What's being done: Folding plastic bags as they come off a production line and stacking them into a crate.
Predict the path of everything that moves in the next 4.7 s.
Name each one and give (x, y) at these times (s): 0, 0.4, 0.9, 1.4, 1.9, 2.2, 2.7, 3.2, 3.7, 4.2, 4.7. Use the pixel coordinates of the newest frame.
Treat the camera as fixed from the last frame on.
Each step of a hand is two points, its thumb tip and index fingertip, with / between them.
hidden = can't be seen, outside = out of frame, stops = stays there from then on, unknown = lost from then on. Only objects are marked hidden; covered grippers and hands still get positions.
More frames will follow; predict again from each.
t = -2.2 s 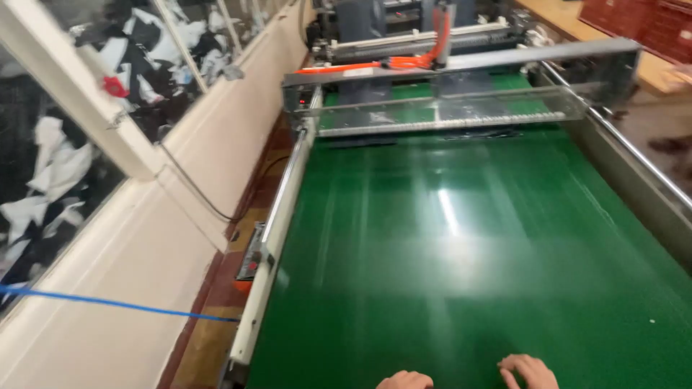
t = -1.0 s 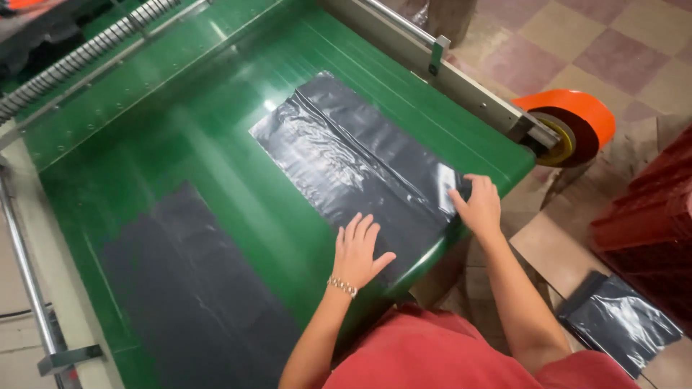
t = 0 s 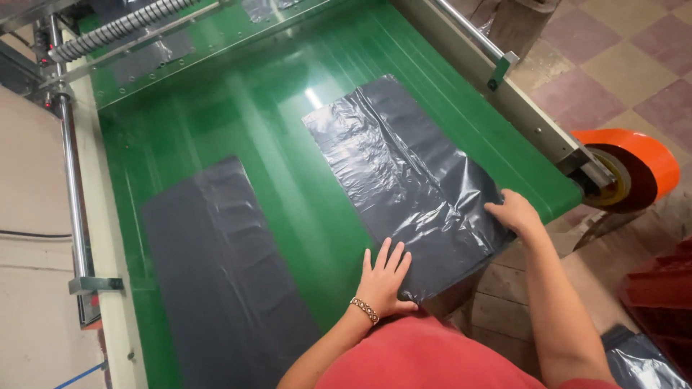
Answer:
black plastic bag: (405, 186) (405, 181) (395, 215) (391, 206) (392, 206) (392, 205) (386, 223) (388, 229) (394, 226) (388, 227) (406, 232)
left hand: (414, 311)/(409, 257) (400, 259)/(403, 254) (347, 263)/(350, 263) (334, 190)/(327, 197) (363, 199)/(354, 189) (392, 211)/(384, 205) (303, 214)/(334, 212) (324, 229)/(321, 224) (394, 235)/(380, 208) (356, 266)/(349, 264) (378, 220)/(386, 246)
right hand: (482, 206)/(495, 203) (493, 190)/(508, 168) (495, 241)/(472, 216) (435, 167)/(433, 166) (415, 163)/(419, 132) (413, 159)/(415, 152) (439, 226)/(434, 222) (448, 243)/(441, 238) (371, 234)/(379, 202) (408, 227)/(410, 202) (412, 272)/(413, 280)

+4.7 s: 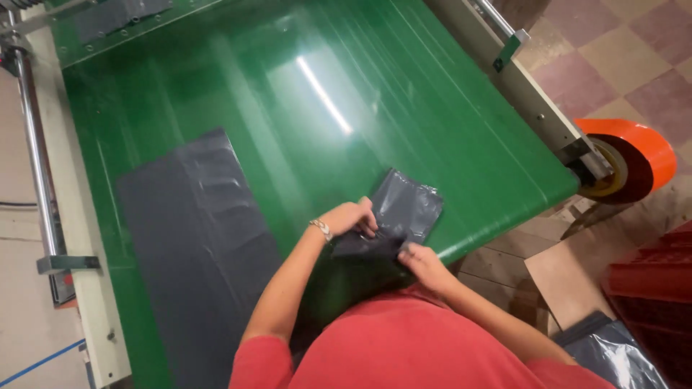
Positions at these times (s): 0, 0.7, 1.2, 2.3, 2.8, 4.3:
black plastic bag: (200, 259) (200, 259) (219, 251) (234, 198) (237, 202) (215, 225)
left hand: (369, 202)/(376, 229) (376, 224)/(356, 205) (273, 369)/(253, 329) (148, 195)/(144, 196) (163, 191)/(150, 185) (179, 270)/(175, 277)
right hand: (401, 255)/(402, 263) (439, 238)/(448, 225) (325, 335)/(278, 320) (231, 148)/(238, 141) (235, 149)/(235, 131) (238, 251)/(209, 239)

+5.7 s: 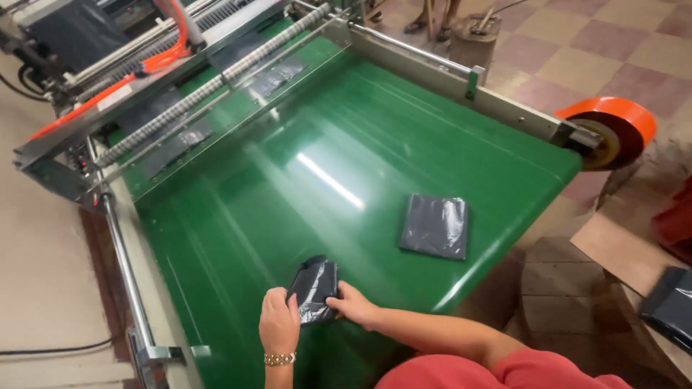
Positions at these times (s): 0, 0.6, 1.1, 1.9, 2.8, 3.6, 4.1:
black plastic bag: (435, 226) (454, 228) hidden hidden hidden hidden hidden
black plastic bag: (314, 290) (425, 213) (443, 219) (462, 219) outside outside outside
left hand: (292, 296)/(285, 293) (394, 213)/(383, 216) (413, 218)/(403, 218) (438, 215)/(433, 205) (490, 271)/(492, 269) (477, 274)/(478, 271) (460, 281)/(462, 281)
right hand: (326, 299)/(326, 291) (440, 223)/(451, 195) (453, 233)/(471, 203) (451, 226)/(462, 186) outside (657, 291)/outside (655, 285)/outside

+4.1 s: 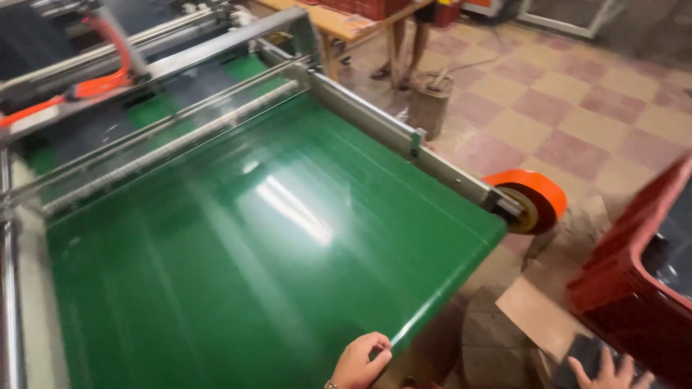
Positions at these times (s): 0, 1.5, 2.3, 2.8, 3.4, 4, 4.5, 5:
black plastic bag: (203, 95) (203, 95) (356, 267) (347, 265) (347, 265) (349, 278) (354, 280) (351, 283)
left hand: (386, 354)/(389, 352) (396, 352)/(382, 326) (371, 352)/(370, 349) (281, 256)/(276, 263) (296, 264)/(287, 260) (271, 290)/(304, 276) (317, 301)/(292, 286) (353, 325)/(320, 293)
right hand: (569, 353)/(608, 342) (424, 246)/(437, 229) (478, 274)/(458, 268) (362, 215)/(359, 212) (352, 223)/(348, 203) (395, 255)/(389, 255) (399, 281)/(397, 273) (376, 273)/(378, 241)

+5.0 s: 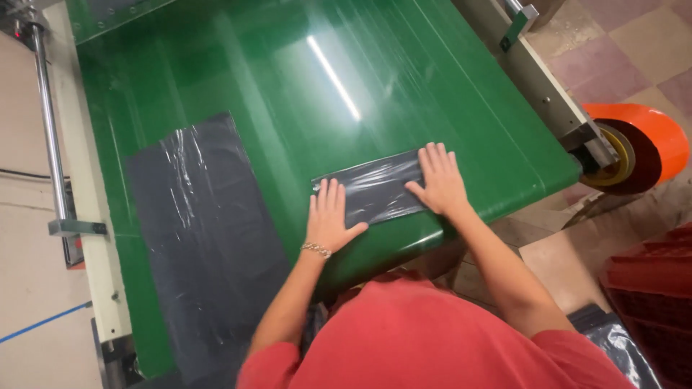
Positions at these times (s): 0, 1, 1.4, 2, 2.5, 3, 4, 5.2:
black plastic bag: (376, 189) (405, 191) stops
black plastic bag: (205, 249) (205, 249) (205, 249) (206, 235) (198, 216) (237, 183) (216, 198) (227, 230)
left hand: (366, 228)/(341, 187) (381, 182)/(367, 186) (379, 187)/(359, 182) (269, 338)/(245, 312) (162, 308)/(155, 306) (153, 168)/(148, 167) (122, 195)/(166, 189) (221, 288)/(219, 285)
right hand: (406, 184)/(421, 150) (424, 202)/(421, 200) (444, 217)/(449, 207) (295, 326)/(265, 307) (272, 256)/(267, 249) (238, 125)/(254, 128) (220, 162)/(209, 146) (219, 286)/(212, 277)

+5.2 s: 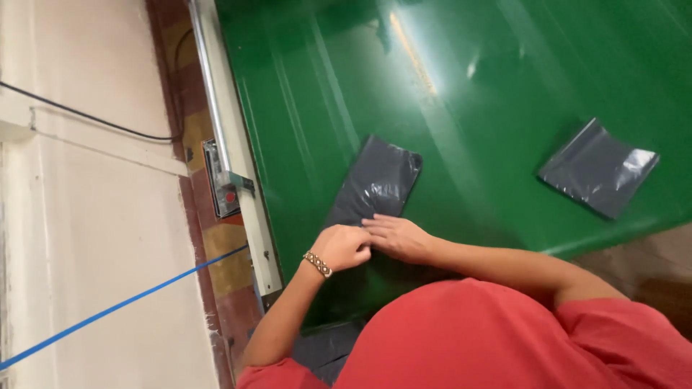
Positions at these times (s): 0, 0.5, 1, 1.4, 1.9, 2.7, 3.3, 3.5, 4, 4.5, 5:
black plastic bag: (374, 189) (387, 190) (398, 187) (579, 178) (600, 164) (618, 158) outside outside outside outside hidden
left hand: (369, 248)/(365, 245) (357, 186)/(353, 200) (373, 181)/(369, 180) (522, 158)/(514, 153) (554, 144)/(544, 144) (585, 149)/(578, 138) outside (679, 257)/(691, 248) (627, 253)/(631, 243) (587, 229)/(586, 222) (416, 219)/(404, 215)
right hand: (373, 245)/(363, 236) (406, 197)/(401, 196) (409, 207)/(411, 190) (592, 193)/(640, 161) (607, 178)/(654, 148) (579, 178)/(630, 130) outside outside outside outside (492, 202)/(502, 171)

